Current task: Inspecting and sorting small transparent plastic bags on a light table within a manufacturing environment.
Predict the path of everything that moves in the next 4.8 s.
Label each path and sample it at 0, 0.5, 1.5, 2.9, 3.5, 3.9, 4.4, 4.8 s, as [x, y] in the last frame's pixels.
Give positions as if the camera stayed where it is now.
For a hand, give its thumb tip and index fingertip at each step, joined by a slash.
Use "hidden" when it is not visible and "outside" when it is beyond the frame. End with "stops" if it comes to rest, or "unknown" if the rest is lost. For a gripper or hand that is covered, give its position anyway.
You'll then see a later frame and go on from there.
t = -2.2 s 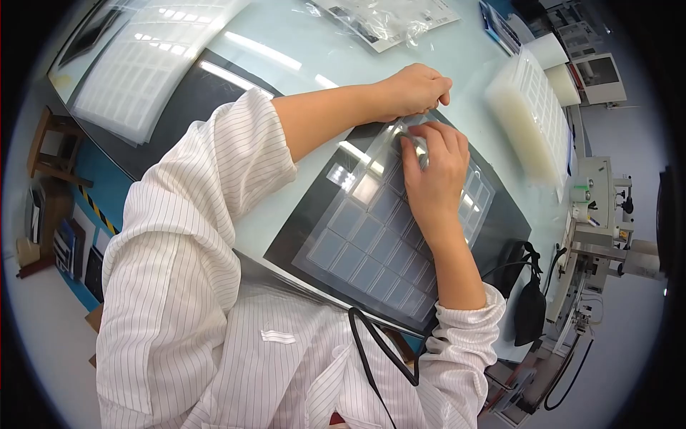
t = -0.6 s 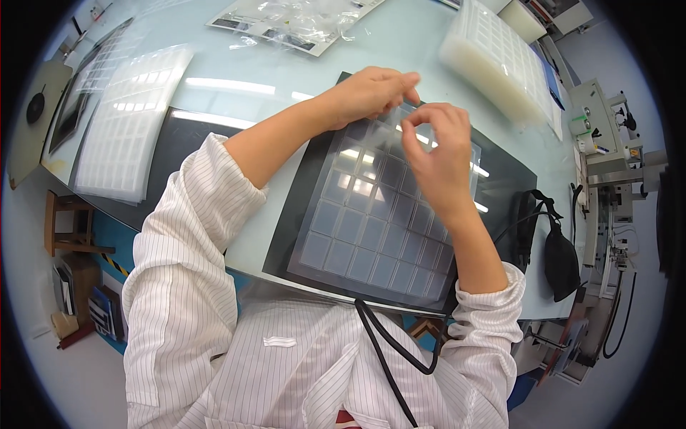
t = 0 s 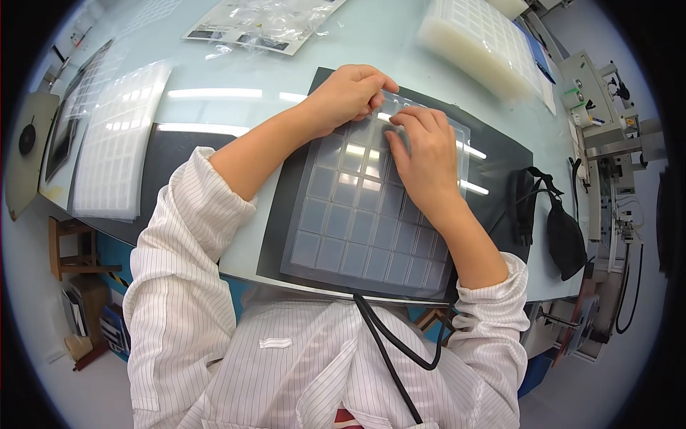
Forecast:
left hand: [381, 83]/[394, 94] [408, 91]/[400, 106] [391, 98]/[404, 103] [403, 111]/[408, 126] [410, 114]/[412, 125] [424, 132]/[420, 147] [404, 125]/[414, 133] [411, 126]/[415, 133]
right hand: [394, 134]/[395, 128] [402, 124]/[403, 117] [410, 143]/[412, 137] [429, 150]/[430, 142] [431, 147]/[435, 140] [448, 153]/[451, 145] [445, 161]/[447, 154] [445, 163]/[448, 155]

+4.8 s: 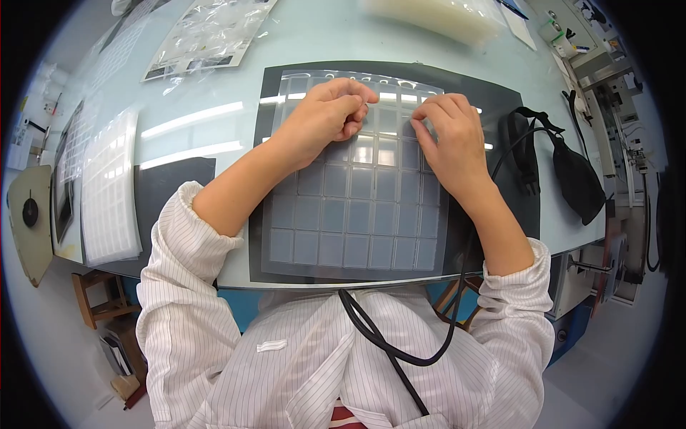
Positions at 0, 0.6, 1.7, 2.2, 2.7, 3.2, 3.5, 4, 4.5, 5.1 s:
bunch of small clear plastic pieces: hidden hidden hidden hidden hidden [401, 149] [387, 143] hidden hidden hidden
left hand: [367, 96]/[375, 102] [382, 104]/[388, 117] [374, 110]/[389, 113] [373, 111]/[388, 114] [375, 111]/[390, 114] [429, 165]/[422, 158] [397, 118]/[402, 137] [394, 124]/[406, 135] [390, 125]/[405, 134] [388, 98]/[387, 119]
right hand: [419, 124]/[418, 115] [440, 126]/[442, 120] [439, 137]/[442, 132] [439, 137]/[440, 129] [438, 135]/[440, 128] [435, 163]/[433, 155] [447, 171]/[447, 161] [439, 170]/[442, 162] [441, 171]/[443, 164] [426, 166]/[427, 158]

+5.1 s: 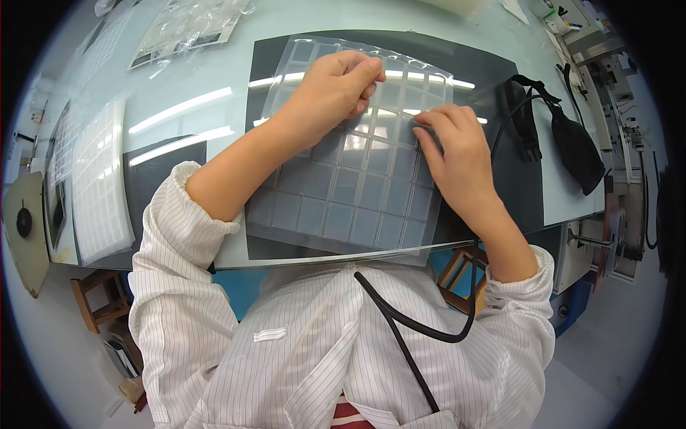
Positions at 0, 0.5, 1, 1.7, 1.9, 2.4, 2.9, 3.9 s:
clear plastic grid sheet: [353, 142] [349, 141] [352, 142] [350, 140] [351, 140] [356, 116] [352, 102] [353, 103]
bunch of small clear plastic pieces: hidden hidden [390, 106] [367, 76] [361, 68] [345, 50] [348, 48] [320, 35]
left hand: [384, 61]/[383, 82] [377, 65]/[381, 86] [419, 116]/[406, 116] [367, 60]/[383, 69] [370, 62]/[385, 69] [370, 51]/[375, 61] [383, 55]/[385, 71] [340, 32]/[350, 39]
right hand: [426, 129]/[426, 121] [418, 134]/[421, 125] [425, 123]/[426, 116] [399, 123]/[398, 115] [397, 125]/[398, 115] [396, 80]/[399, 77] [375, 47]/[376, 50] [372, 59]/[372, 53]

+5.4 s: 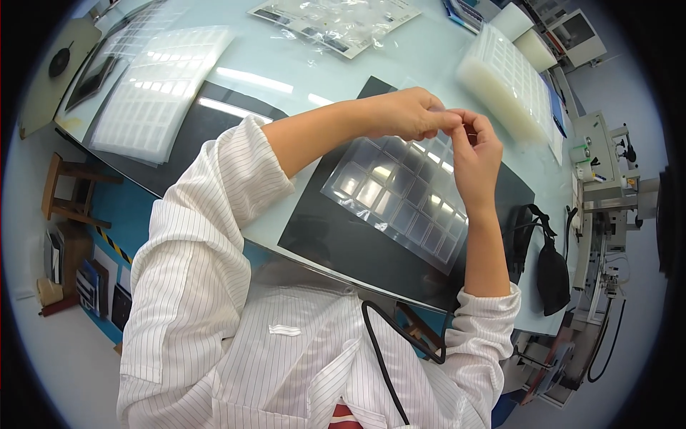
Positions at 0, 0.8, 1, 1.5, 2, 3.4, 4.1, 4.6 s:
bunch of small clear plastic pieces: [434, 109] [380, 96] [382, 97] [371, 86] [372, 86] [391, 116] [381, 113] [382, 115]
left hand: [459, 123]/[445, 137] [392, 103]/[397, 113] [399, 104]/[401, 113] [383, 90]/[390, 102] [389, 90]/[394, 101] [408, 122]/[405, 136] [397, 120]/[398, 133] [397, 122]/[398, 134]
right hand: [454, 118]/[451, 114] [416, 131]/[419, 125] [416, 125]/[420, 122] [403, 117]/[405, 114] [405, 116]/[406, 111] [417, 133]/[418, 129] [405, 158]/[408, 153] [404, 160]/[405, 154]

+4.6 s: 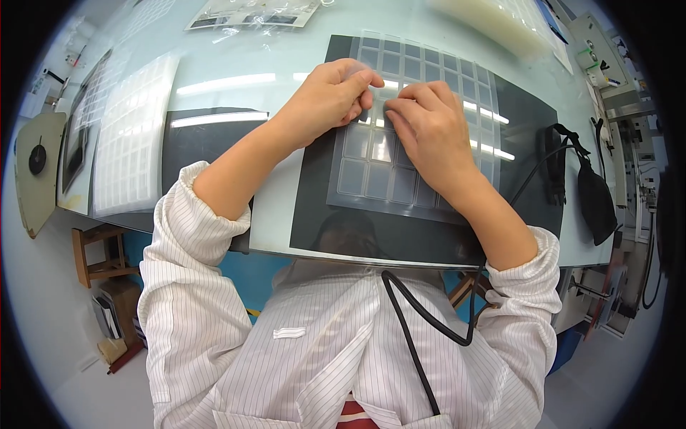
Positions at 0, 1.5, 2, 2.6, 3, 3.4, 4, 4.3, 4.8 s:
clear plastic grid sheet: [416, 122] [422, 124] [421, 125] [425, 128] stops
bunch of small clear plastic pieces: [355, 72] [380, 83] [386, 87] [395, 87] [421, 97] [423, 90] [447, 113] [434, 102] [436, 103]
left hand: [373, 73]/[381, 86] [418, 98]/[402, 97] [405, 90]/[413, 97] [416, 97]/[414, 101] [445, 105]/[442, 116] [438, 92]/[447, 97] [464, 121]/[463, 124] [451, 108]/[455, 118] [455, 109]/[458, 117]
right hand: [397, 112]/[396, 106] [421, 115]/[423, 107] [444, 124]/[443, 117] [442, 121]/[445, 116] [465, 125]/[465, 118] [459, 130]/[463, 126] [482, 127]/[481, 116] [475, 137]/[477, 129] [477, 139]/[480, 132]

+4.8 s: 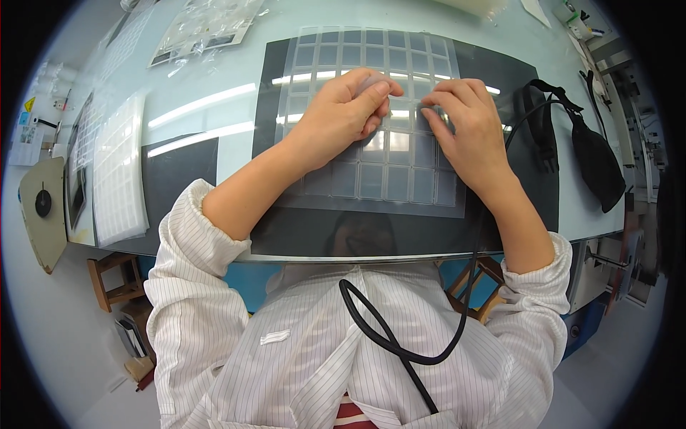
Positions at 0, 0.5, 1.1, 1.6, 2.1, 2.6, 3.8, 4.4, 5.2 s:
bunch of small clear plastic pieces: [371, 85] [370, 93] [372, 92] [403, 122] [376, 107] [384, 113] [370, 105] [370, 100] [359, 103]
left hand: [390, 86]/[402, 93] [397, 96]/[405, 106] [392, 94]/[402, 108] [424, 121]/[424, 128] [395, 109]/[404, 125] [407, 117]/[422, 114] [380, 99]/[394, 112] [381, 102]/[394, 108] [380, 104]/[390, 119]
right hand: [433, 113]/[433, 105] [453, 116]/[452, 107] [453, 126]/[453, 116] [441, 136]/[439, 127] [458, 156]/[459, 148] [456, 160]/[459, 153] [437, 155]/[435, 146] [436, 154]/[436, 145] [412, 154]/[411, 144]

